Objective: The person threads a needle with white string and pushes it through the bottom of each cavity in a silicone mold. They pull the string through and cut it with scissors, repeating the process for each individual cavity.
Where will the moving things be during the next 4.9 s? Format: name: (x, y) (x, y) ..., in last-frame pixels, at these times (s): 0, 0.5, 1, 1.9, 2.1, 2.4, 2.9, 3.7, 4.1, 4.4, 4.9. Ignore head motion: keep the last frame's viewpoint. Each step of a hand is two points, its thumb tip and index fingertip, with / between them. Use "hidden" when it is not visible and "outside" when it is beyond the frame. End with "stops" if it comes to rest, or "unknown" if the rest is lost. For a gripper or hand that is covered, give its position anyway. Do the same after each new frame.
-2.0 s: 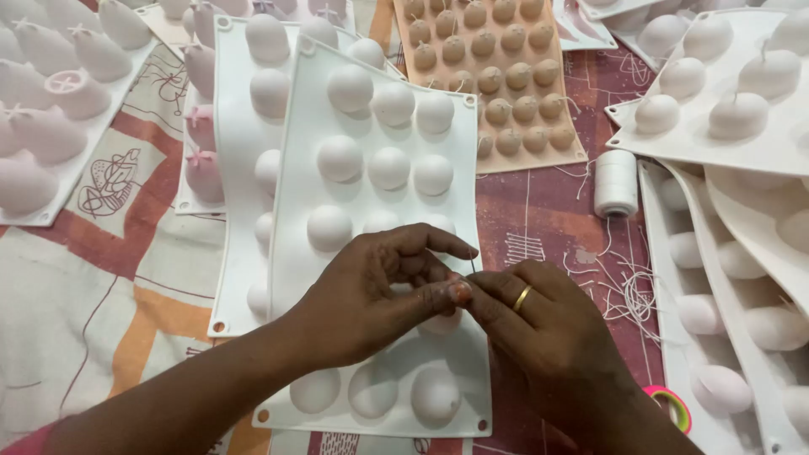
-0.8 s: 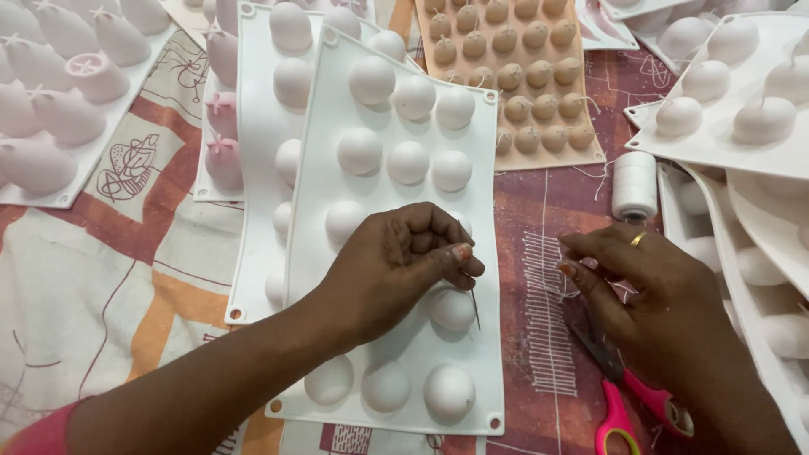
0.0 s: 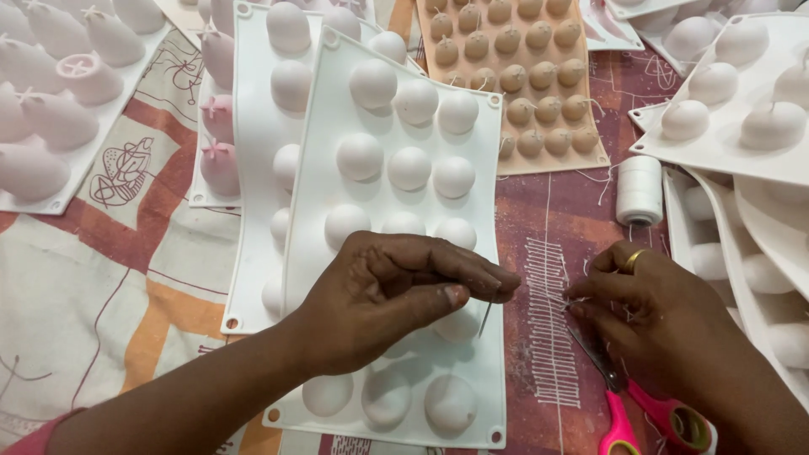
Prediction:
long metal needle: (489, 303) (469, 288) (496, 278) (471, 281) (477, 295) (476, 303) (495, 307) (503, 309) stops
short piece of white string: hidden hidden (540, 294) (504, 277) (507, 284) (512, 293) (546, 279) (533, 283) stops
left hand: (459, 295)/(489, 290) (468, 291)/(476, 211) (531, 306)/(516, 276) (496, 288)/(493, 290) (502, 291)/(498, 294) (508, 290)/(497, 299) (491, 323)/(514, 314) (491, 327)/(518, 317) stops
right hand: (575, 310)/(575, 301) (573, 303)/(578, 287) (556, 300)/(554, 287) (548, 302)/(542, 261) (521, 309)/(518, 272) (519, 310)/(514, 298) (548, 295)/(552, 285) (537, 296)/(539, 294) (540, 293)/(541, 291) (536, 299)/(535, 294) (550, 290)/(537, 276)

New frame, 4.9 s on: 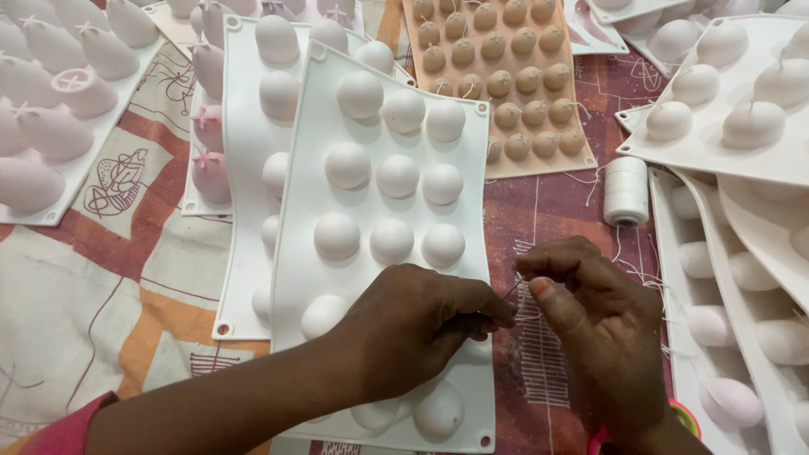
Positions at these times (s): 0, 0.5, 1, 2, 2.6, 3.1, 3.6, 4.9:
white silicone mold with round cavities: (391, 240) (391, 240) (391, 240) (404, 235) (400, 226) (391, 233) (399, 235) (410, 241)
long metal needle: (497, 306) (500, 310) (501, 308) (613, 213) (492, 291) (493, 303) hidden (543, 276)
short piece of white string: (525, 276) (532, 277) (531, 278) (605, 269) (533, 357) (520, 358) hidden (505, 320)
left hand: (475, 327)/(508, 317) (472, 331)/(507, 324) (469, 327)/(506, 320) (461, 319)/(479, 259) (439, 254)/(455, 193) (442, 278)/(457, 210) (465, 324)/(470, 279) (487, 353)/(494, 334)
right hand: (537, 286)/(523, 272) (544, 278)/(535, 282) (531, 298)/(517, 257) (628, 240)/(614, 229) (531, 327)/(511, 310) (520, 328)/(505, 314) (510, 337)/(501, 307) (574, 253)/(558, 248)

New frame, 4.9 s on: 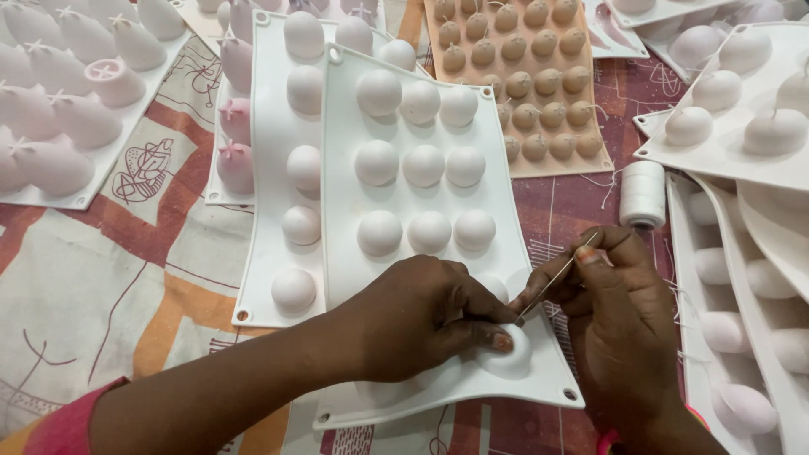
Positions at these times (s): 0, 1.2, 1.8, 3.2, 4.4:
long metal needle: (557, 276) (598, 275) (588, 305) (537, 322) (633, 232)
short piece of white string: (518, 318) (517, 327) (523, 342) hidden hidden
left hand: (500, 349)/(507, 331) (502, 347)/(498, 333) (501, 342)/(501, 339) (493, 416)/(519, 354) (485, 361)/(486, 325)
right hand: (590, 254)/(574, 248) (632, 264)/(625, 256) (618, 289)/(635, 271) (551, 315)/(542, 301) (609, 259)/(602, 243)

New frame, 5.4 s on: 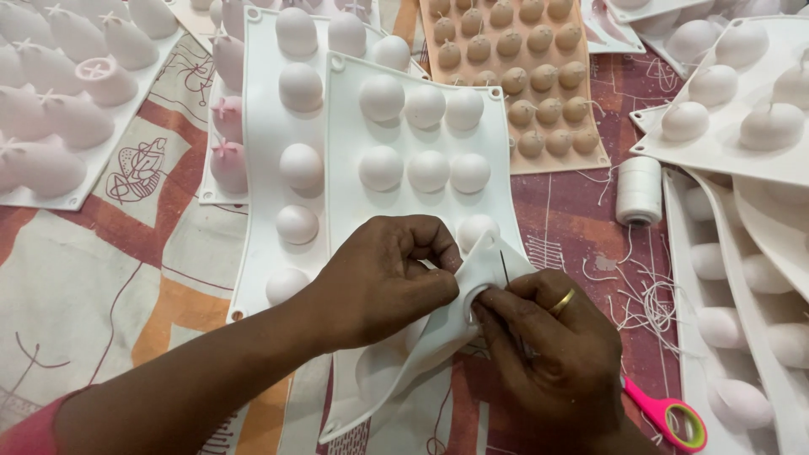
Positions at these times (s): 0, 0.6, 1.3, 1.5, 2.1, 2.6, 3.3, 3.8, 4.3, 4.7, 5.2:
long metal needle: (506, 273) (503, 282) (561, 279) (647, 239) (521, 316) (510, 319) (470, 313) (470, 314) (463, 321) (481, 322) (483, 324)
short piece of white string: (473, 316) (480, 325) (485, 339) (543, 387) stops
short piece of white string: hidden hidden hidden hidden hidden hidden hidden (530, 294) (508, 297) (531, 281) (524, 285)
left hand: (449, 287)/(451, 279) (450, 289)/(452, 284) (452, 303)/(461, 292) (465, 337)/(489, 293) (499, 355)/(530, 345) (494, 357)/(520, 350) (475, 289)/(502, 253) (504, 327)/(500, 289) (496, 309)/(493, 304) (488, 316)/(500, 299) (491, 318)/(487, 300)
right hand: (479, 312)/(484, 291) (484, 330)/(483, 305) (557, 321)/(557, 281) (632, 275)/(613, 257) (531, 314)/(512, 289) (537, 301)/(516, 264) (554, 304)/(561, 289) (545, 305)/(540, 291) (517, 315)/(514, 295) (543, 298)/(545, 276) (524, 302)/(535, 286)

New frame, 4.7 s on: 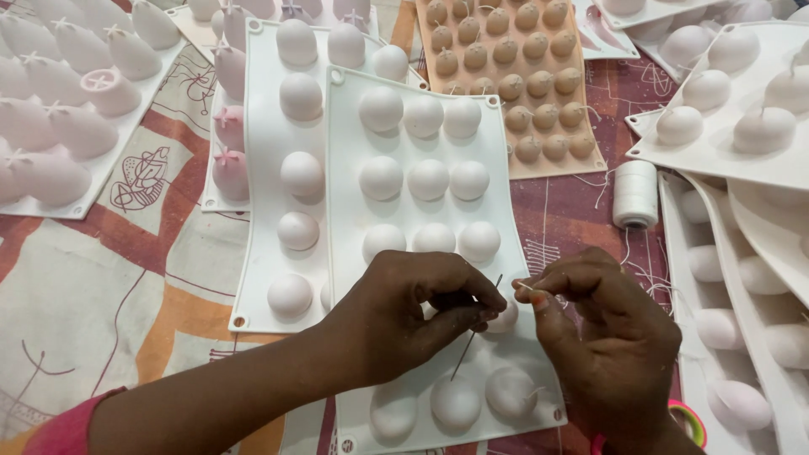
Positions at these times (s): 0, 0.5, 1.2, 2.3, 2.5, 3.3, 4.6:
white silicone mold with round cavities: (434, 244) (434, 244) (434, 244) (434, 244) (434, 244) (434, 244) (425, 230)
long metal needle: (477, 327) (479, 330) (477, 330) (480, 337) (484, 340) (487, 345) (477, 310)
short piece of white string: (526, 287) (519, 291) (515, 289) (514, 292) (518, 306) (530, 304) (565, 415)
left hand: (483, 321)/(495, 305) (486, 324)/(483, 306) (487, 325)/(480, 307) (489, 336)/(492, 315) (490, 342)/(491, 322) (498, 348)/(496, 325) (433, 254)/(447, 219)
right hand: (538, 303)/(539, 282) (519, 307)/(529, 292) (514, 307)/(523, 292) (520, 307)/(505, 294) (526, 301)/(518, 297) (513, 335)/(502, 288) (515, 370)/(531, 355)

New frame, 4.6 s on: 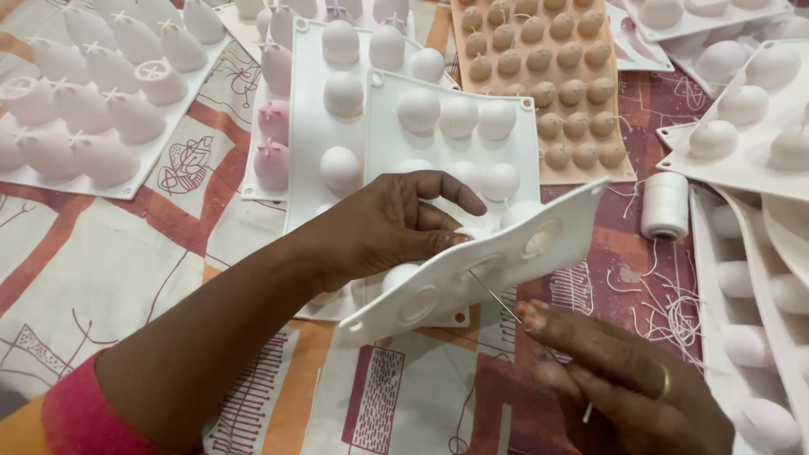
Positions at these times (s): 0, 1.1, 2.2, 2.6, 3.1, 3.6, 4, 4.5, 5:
white silicone mold with round cavities: (455, 225) (455, 232) (474, 255) (479, 261) stops
long metal needle: (503, 305) (511, 328) (500, 296) (524, 284) (526, 279) (536, 273) (545, 269) (559, 269) (568, 288)
short piece of white string: (588, 411) hidden hidden (498, 308) (494, 304) (495, 308) (495, 307) (503, 304) (497, 321)
left hand: (461, 249)/(476, 216) (469, 308)/(493, 258) (484, 334)/(482, 328) (492, 334)/(492, 333) (487, 327)/(505, 285) (489, 331)/(499, 277) (489, 338)/(500, 286) (482, 341)/(504, 281) (481, 353)/(504, 291)
right hand: (537, 366)/(556, 349) (487, 343)/(505, 359) (499, 310)/(488, 290) (545, 263)/(527, 279) (538, 267)/(530, 273) (558, 251)/(550, 257) (566, 246)/(563, 250) (588, 247)/(584, 247) (612, 267)/(620, 266)

